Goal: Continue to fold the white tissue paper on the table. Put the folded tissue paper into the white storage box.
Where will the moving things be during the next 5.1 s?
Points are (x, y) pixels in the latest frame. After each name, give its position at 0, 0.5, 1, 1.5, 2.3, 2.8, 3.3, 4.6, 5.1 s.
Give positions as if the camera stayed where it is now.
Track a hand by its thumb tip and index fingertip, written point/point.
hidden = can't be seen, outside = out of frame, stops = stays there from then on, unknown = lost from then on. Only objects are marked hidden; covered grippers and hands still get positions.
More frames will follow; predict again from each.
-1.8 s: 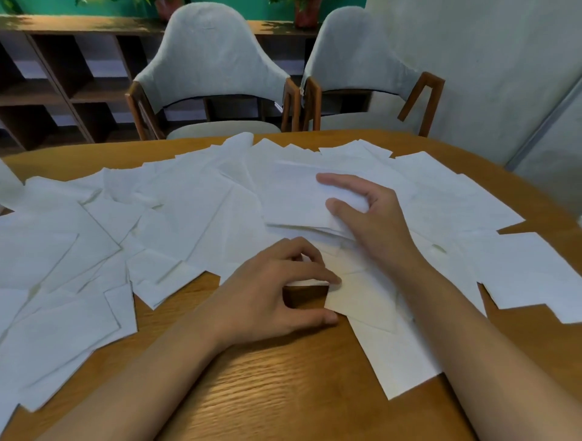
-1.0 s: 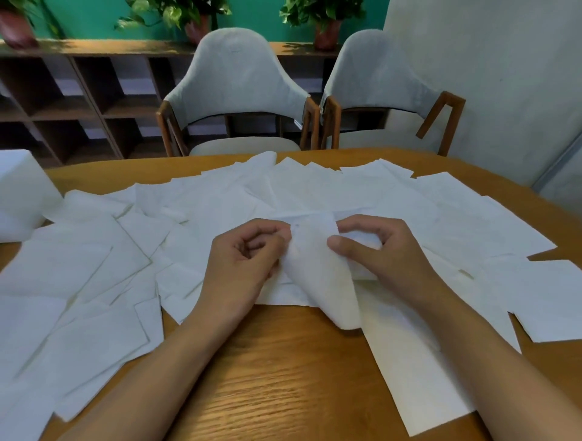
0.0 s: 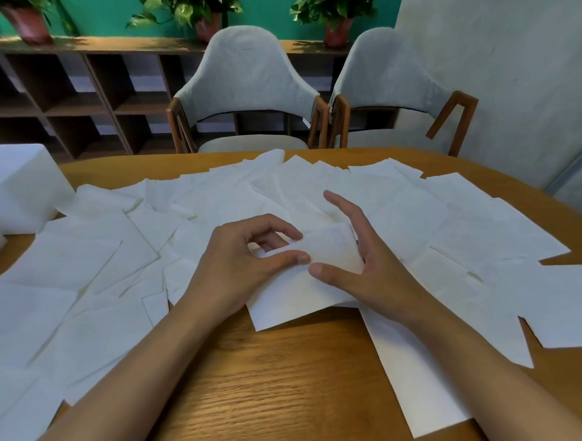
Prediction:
stack of folded white tissues: (338, 261) (313, 259) (310, 243) (282, 229) outside outside outside hidden hidden
white tissue: (305, 277) (311, 258) hidden hidden hidden hidden hidden hidden hidden
left hand: (305, 249)/(300, 231) (298, 230)/(281, 193) (290, 237)/(292, 202) (256, 230)/(263, 202) outside outside outside (309, 270)/(306, 222) (284, 255)/(292, 233)
right hand: (304, 265)/(327, 191) (322, 243)/(346, 180) (324, 252)/(323, 206) (305, 236)/(312, 188) outside outside outside (315, 254)/(322, 208) (302, 247)/(302, 232)

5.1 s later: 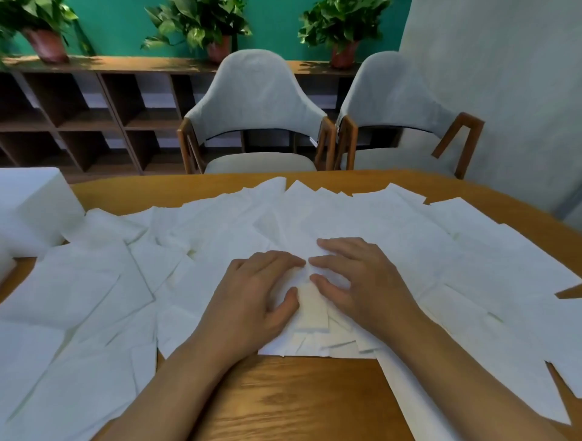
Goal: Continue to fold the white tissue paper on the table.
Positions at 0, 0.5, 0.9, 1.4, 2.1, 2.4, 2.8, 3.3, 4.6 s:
stack of folded white tissues: (309, 300) (304, 301) (298, 283) (316, 269) (320, 236) (338, 229) (307, 280) (308, 281) (311, 268)
white tissue: hidden hidden hidden (298, 315) (295, 291) (292, 294) (306, 283) (308, 284) hidden
left hand: (296, 287)/(304, 264) (295, 281)/(302, 260) (293, 270)/(293, 266) (291, 265)/(267, 226) (294, 293)/(298, 296) (265, 279)/(260, 286) (280, 255)/(282, 254) (281, 255)/(282, 256) (279, 249)/(260, 218)
right hand: (313, 277)/(313, 261) (309, 275)/(303, 274) (326, 263)/(334, 235) (335, 258)/(323, 247) (347, 243)/(335, 229) (382, 231)/(347, 217) (323, 268)/(326, 254) (319, 265)/(328, 222) (329, 265)/(319, 248)

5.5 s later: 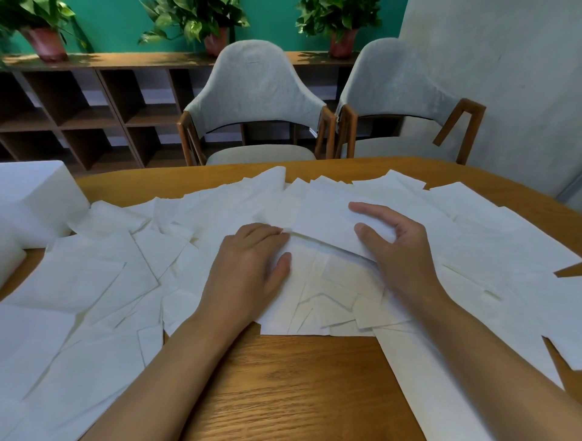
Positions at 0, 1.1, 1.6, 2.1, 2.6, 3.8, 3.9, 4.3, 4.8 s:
stack of folded white tissues: (336, 221) (314, 252) (318, 250) (324, 235) (333, 226) (335, 231) (336, 227) (318, 241) (315, 260)
white tissue: (296, 268) (312, 257) (318, 250) hidden hidden hidden hidden hidden hidden
white tissue: hidden hidden hidden hidden (319, 284) (328, 231) (330, 230) (318, 270) (312, 264)
left hand: (285, 254)/(286, 238) (291, 242)/(290, 230) (296, 242)/(270, 212) (290, 248)/(266, 219) (325, 292)/(325, 267) (310, 258)/(311, 249) (309, 254)/(313, 248) (301, 253)/(304, 257) (290, 239)/(289, 238)
right hand: (361, 222)/(353, 205) (336, 233)/(334, 225) (329, 238)/(353, 183) (346, 231)/(335, 213) (356, 226)/(345, 203) (353, 222)/(352, 217) (362, 222)/(353, 215) (341, 238)/(336, 226) (327, 251)/(327, 215)

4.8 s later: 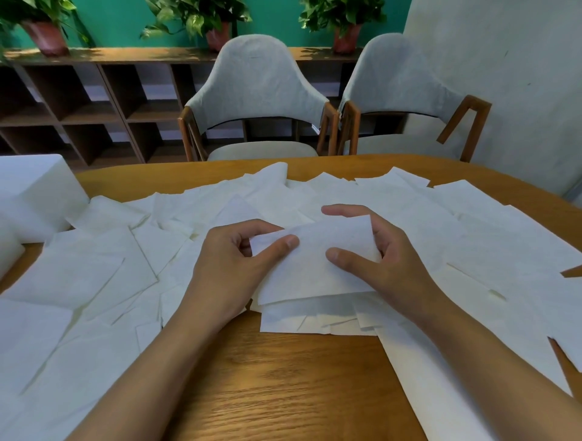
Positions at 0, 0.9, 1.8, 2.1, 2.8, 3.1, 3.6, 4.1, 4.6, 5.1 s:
stack of folded white tissues: (316, 257) (317, 247) (338, 221) (344, 216) (343, 218) (344, 216) (343, 218) (340, 219) (333, 223) (346, 248)
white tissue: (314, 261) (317, 247) hidden hidden hidden hidden hidden hidden hidden hidden
white tissue: hidden hidden (268, 256) (261, 277) (259, 268) (261, 271) (259, 273) (271, 294) (279, 307) (296, 278)
left hand: (292, 236)/(291, 235) (281, 231)/(283, 212) (281, 256)/(286, 251) (279, 248)/(274, 240) (239, 221)/(235, 193) (258, 235)/(254, 210) (243, 233)/(251, 241) (270, 252)/(260, 235) (290, 272)/(288, 269) (283, 243)/(285, 243)
right hand: (329, 248)/(329, 211) (339, 243)/(337, 197) (362, 220)/(354, 203) (370, 213)/(360, 198) (370, 217)/(359, 200) (370, 215)/(361, 199) (369, 215)/(359, 200) (368, 218)/(359, 202) (369, 209)/(346, 202) (329, 249)/(325, 228)

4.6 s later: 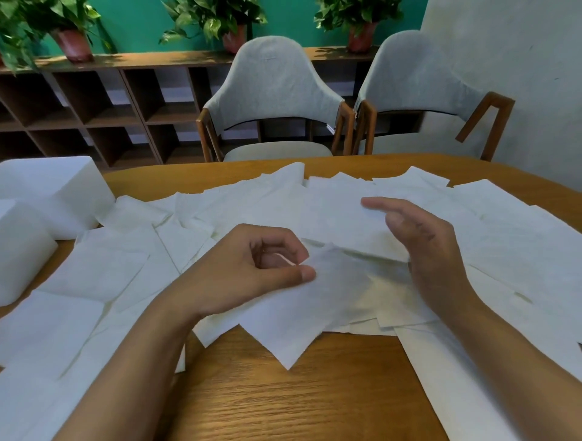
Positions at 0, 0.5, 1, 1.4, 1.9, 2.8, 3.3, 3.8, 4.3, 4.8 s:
stack of folded white tissues: (353, 223) (366, 247) (323, 273) (329, 269) (358, 216) (352, 222) (352, 220) (357, 217) (340, 246) (328, 259)
white tissue: (300, 305) (316, 277) (320, 277) (329, 270) hidden hidden hidden hidden hidden hidden
white tissue: hidden hidden hidden hidden (319, 282) (319, 282) (314, 271) (330, 269) (323, 263) (328, 260)
left hand: (310, 270)/(308, 268) (303, 241)/(305, 241) (314, 240)/(314, 243) (315, 235)/(307, 225) (311, 249)/(295, 213) (345, 289)/(340, 261) (330, 270)/(324, 275) (318, 265)/(339, 245) (310, 237)/(303, 219) (317, 236)/(304, 213)
right hand: (390, 209)/(366, 201) (349, 248)/(344, 227) (330, 261)/(340, 197) (337, 250)/(350, 194) (382, 217)/(377, 191) (373, 221)/(368, 198) (376, 222)/(370, 197) (379, 218)/(372, 196) (350, 238)/(347, 217) (343, 247)/(358, 187)

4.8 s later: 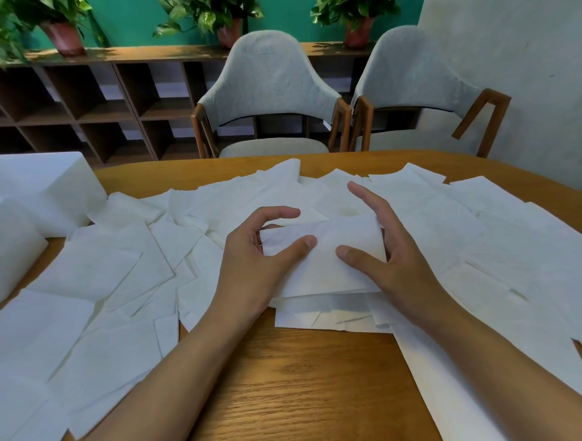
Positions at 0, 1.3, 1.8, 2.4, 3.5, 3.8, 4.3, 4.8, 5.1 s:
stack of folded white tissues: (323, 256) (349, 224) (345, 229) (342, 231) (348, 237) (328, 267) (329, 264) (326, 262) (333, 250)
white tissue: hidden (344, 301) (348, 297) (351, 297) (337, 254) (328, 271) (329, 266) (326, 264) (333, 250)
left hand: (312, 233)/(299, 210) (357, 329)/(351, 297) (341, 307)/(350, 305) (340, 299)/(347, 298) (318, 248)/(303, 198) (310, 255)/(309, 210) (312, 248)/(307, 208) (312, 248)/(305, 211) (305, 226)/(291, 195)
right hand: (339, 244)/(354, 183) (368, 220)/(363, 197) (362, 225)/(358, 201) (362, 226)/(356, 201) (363, 220)/(361, 219) (357, 226)/(347, 251) (346, 250)/(334, 221) (345, 239)/(335, 223) (358, 222)/(360, 183)

